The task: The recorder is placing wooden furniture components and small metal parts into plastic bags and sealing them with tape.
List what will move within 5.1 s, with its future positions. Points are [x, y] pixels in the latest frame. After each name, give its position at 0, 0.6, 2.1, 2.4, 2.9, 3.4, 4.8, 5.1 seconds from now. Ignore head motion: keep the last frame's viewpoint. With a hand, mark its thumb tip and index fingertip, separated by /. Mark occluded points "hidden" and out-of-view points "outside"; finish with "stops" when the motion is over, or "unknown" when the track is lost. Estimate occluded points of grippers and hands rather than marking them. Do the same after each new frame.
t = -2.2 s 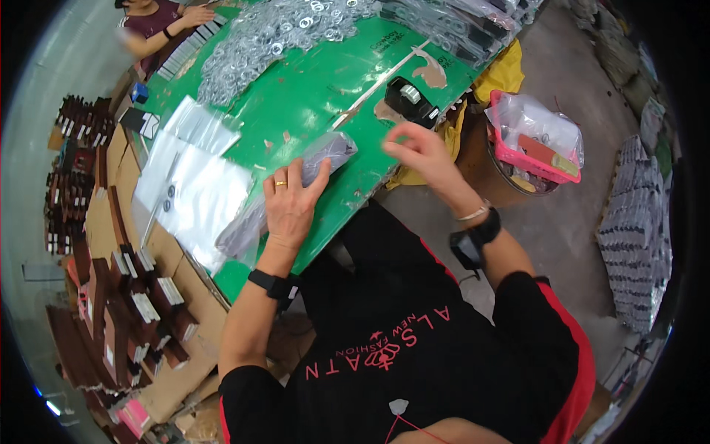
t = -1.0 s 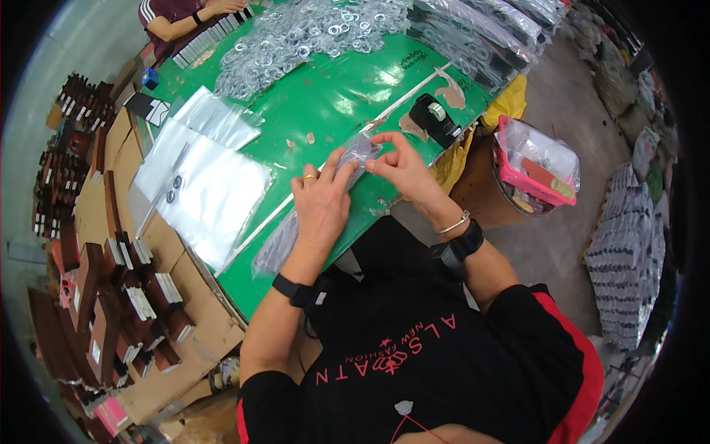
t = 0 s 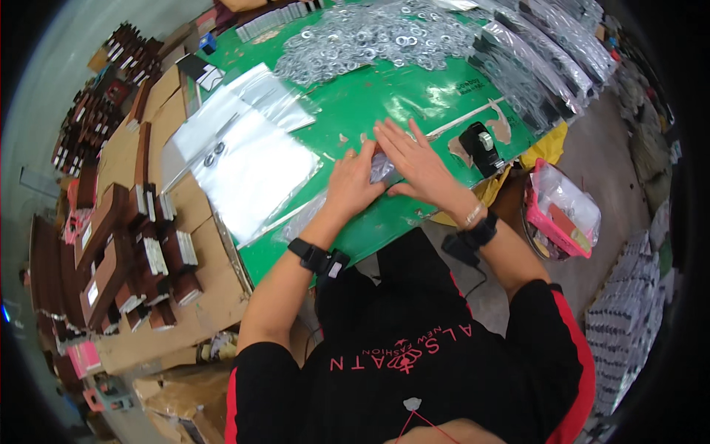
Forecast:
plastic-wrapped package of wooden parts: [342, 194] [347, 191] [388, 162] [386, 160] [385, 162] [394, 159] stops
left hand: [383, 184]/[377, 142] [301, 222]/[285, 199] [367, 214]/[349, 199] [365, 215]/[348, 199] [362, 217]/[344, 200] [367, 211]/[351, 195] [373, 215]/[364, 206] [367, 215]/[361, 205]
right hand: [392, 188]/[387, 126] [391, 184]/[369, 141] [482, 162]/[497, 145] [486, 152]/[495, 143] [502, 182]/[499, 179] [487, 190]/[490, 192] [385, 210]/[386, 191] [388, 217]/[393, 195]

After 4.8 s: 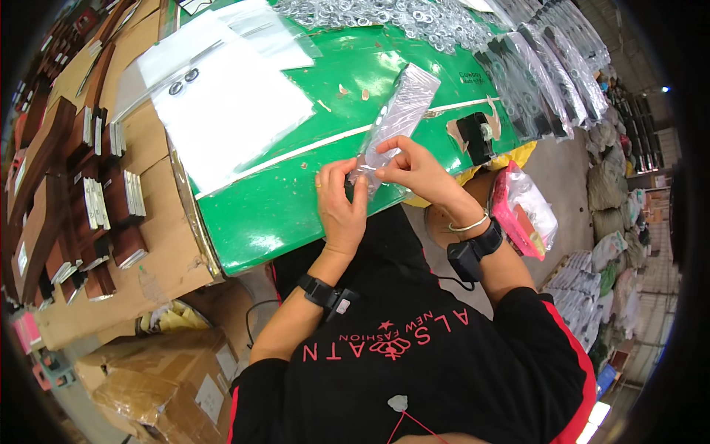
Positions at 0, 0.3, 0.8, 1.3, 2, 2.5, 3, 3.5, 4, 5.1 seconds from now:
plastic-wrapped package of wooden parts: [394, 124] [395, 127] [392, 127] [370, 118] [498, 132] [528, 137] [564, 66] stops
left hand: [363, 177]/[355, 165] [357, 176]/[352, 164] [357, 184]/[337, 163] [303, 168]/[306, 158] [431, 150]/[450, 176] [457, 85]/[452, 107] [402, 120]/[388, 108] [377, 138]/[369, 126] [465, 114]/[449, 88] [517, 106]/[524, 65]
right hand: [377, 175]/[378, 154] [376, 183]/[383, 161] [361, 190]/[365, 168] [395, 182]/[405, 157] [507, 180]/[501, 148] [545, 161]/[565, 127] [555, 96]/[573, 74] [557, 90]/[570, 64] [552, 94]/[570, 65] [554, 98]/[568, 69]

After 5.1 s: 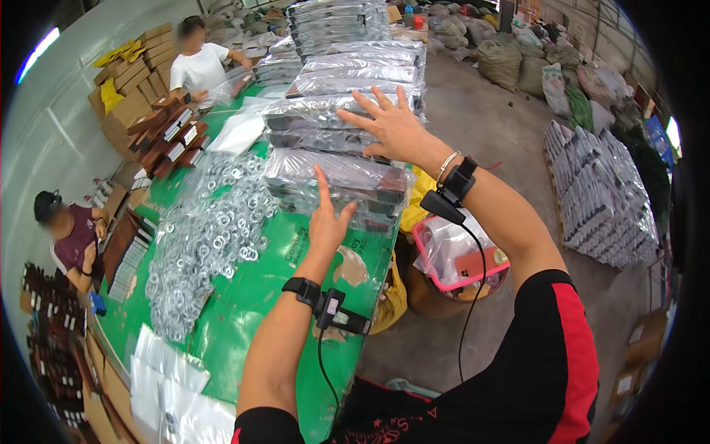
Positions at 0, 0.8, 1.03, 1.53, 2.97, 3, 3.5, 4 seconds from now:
thin translucent wrapping sheet: hidden hidden hidden hidden [288, 411] [288, 400] [268, 362] [279, 407]
left hand: [353, 207]/[313, 166] outside unknown
right hand: [368, 149]/[339, 110] outside outside outside [257, 376]/[260, 371] [257, 364]/[260, 358] [249, 316]/[249, 306] [281, 356]/[274, 345]

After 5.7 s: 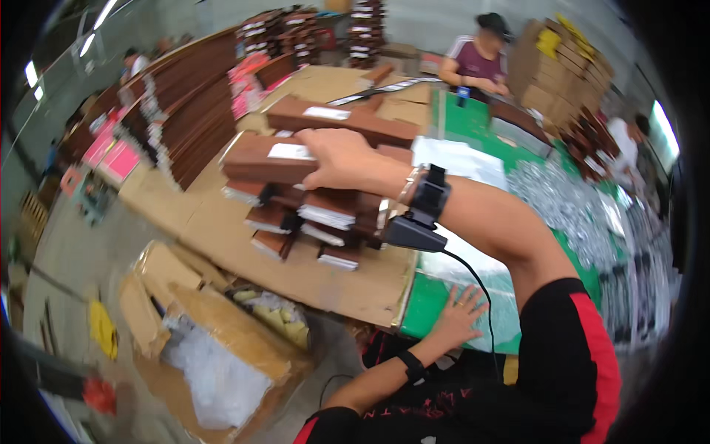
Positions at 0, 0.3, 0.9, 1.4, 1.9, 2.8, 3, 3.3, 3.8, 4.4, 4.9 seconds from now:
thin translucent wrapping sheet: [488, 311] [488, 311] [488, 311] [488, 311] [488, 311] [475, 327] [491, 314] [476, 303] [470, 312] [499, 279] [470, 301]
brown wooden piece with white label: [311, 158] [454, 206] [551, 270] [539, 269] [551, 268] [487, 289] [517, 268] [518, 282] [487, 295] [549, 266] [498, 276]
brown wooden piece: hidden hidden hidden hidden [545, 269] [526, 304] stops
left hand: [479, 336]/[486, 302] [472, 334]/[483, 298] [453, 340]/[467, 301] [453, 343]/[465, 306] [462, 341]/[477, 303] [455, 350]/[461, 336] [473, 313]/[474, 306] [457, 270]/[454, 265] [419, 237]/[417, 230] [483, 267]/[484, 253] [465, 333]/[472, 328]
right hand: [308, 188]/[308, 147] [490, 227]/[471, 156] [560, 276]/[549, 259] [543, 271]/[558, 250] [545, 268]/[560, 264] [497, 314]/[496, 272] [523, 307]/[529, 262] [525, 319]/[529, 278] [497, 318]/[500, 284] [538, 297]/[554, 266] [505, 309]/[515, 270]

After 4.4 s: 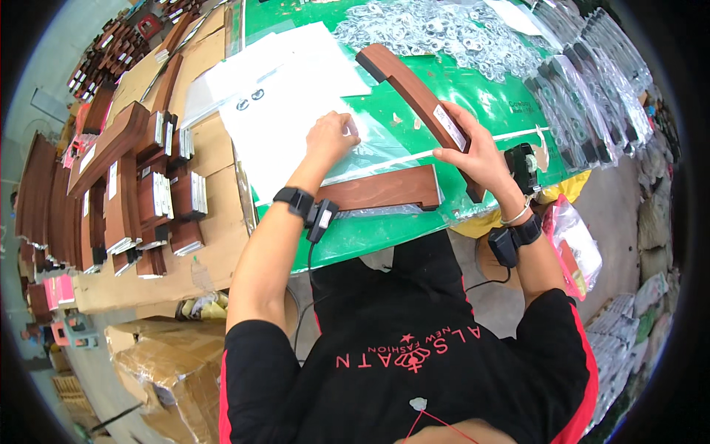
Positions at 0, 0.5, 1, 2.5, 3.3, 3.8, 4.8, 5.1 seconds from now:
thin translucent wrapping sheet: [372, 153] [347, 197] [359, 215] [366, 219] [366, 219] [366, 219] [386, 231] [392, 234]
brown wooden piece with white label: [427, 109] [342, 163] [351, 193] [355, 194] [355, 194] [357, 193] [447, 165] [407, 223]
clear plastic bag: hidden hidden [293, 136] [290, 128] [296, 84] [219, 224] [266, 168] [289, 143]
left hand: [356, 145]/[349, 128] [367, 232]/[372, 223] [342, 216]/[344, 204] [251, 109]/[252, 111] [233, 96]/[233, 90] [236, 298]/[228, 291] [245, 190]/[239, 161] [339, 182]/[329, 150]
right hand: [437, 153]/[443, 104] [390, 191]/[370, 140] [379, 206]/[351, 174] [321, 119]/[325, 127] [363, 78]/[364, 88] [385, 205]/[384, 169] [473, 212]/[467, 165] [427, 250]/[413, 223]

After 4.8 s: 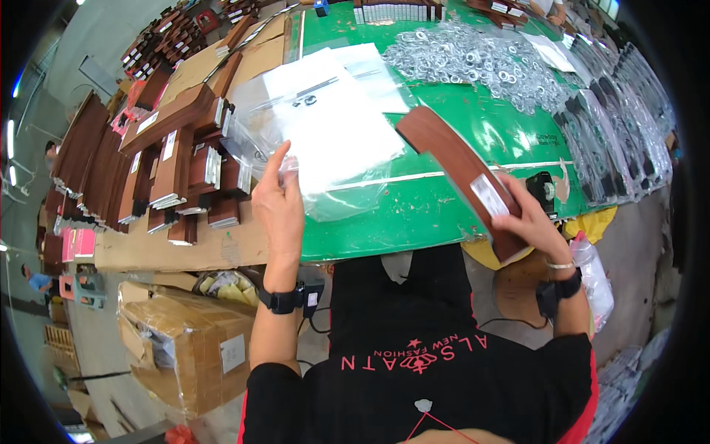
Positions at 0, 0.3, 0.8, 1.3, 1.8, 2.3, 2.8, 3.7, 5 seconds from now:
thin translucent wrapping sheet: [407, 236] [412, 240] hidden hidden hidden hidden [369, 169] hidden hidden
brown wooden piece with white label: [466, 178] [427, 229] [379, 188] [381, 154] [381, 164] [383, 155] [383, 151] [381, 145] [360, 148]
clear plastic bag: [311, 155] [333, 138] [356, 147] [394, 167] [396, 172] [394, 175] [394, 178] [408, 144] [389, 133]
left hand: [288, 175]/[286, 150] [370, 182]/[366, 154] [412, 224]/[427, 194] [394, 274]/[410, 256] [441, 247]/[455, 225] [462, 255]/[473, 217] [299, 188]/[289, 163] [264, 145]/[270, 141] [277, 171]/[285, 161]
right hand: [487, 225]/[486, 182] [441, 256]/[433, 233] [401, 230]/[397, 204] [384, 182]/[390, 165] [403, 183]/[406, 154] [427, 207]/[441, 162] [477, 235]/[468, 214] [498, 140]/[489, 148] [501, 78]/[488, 91]

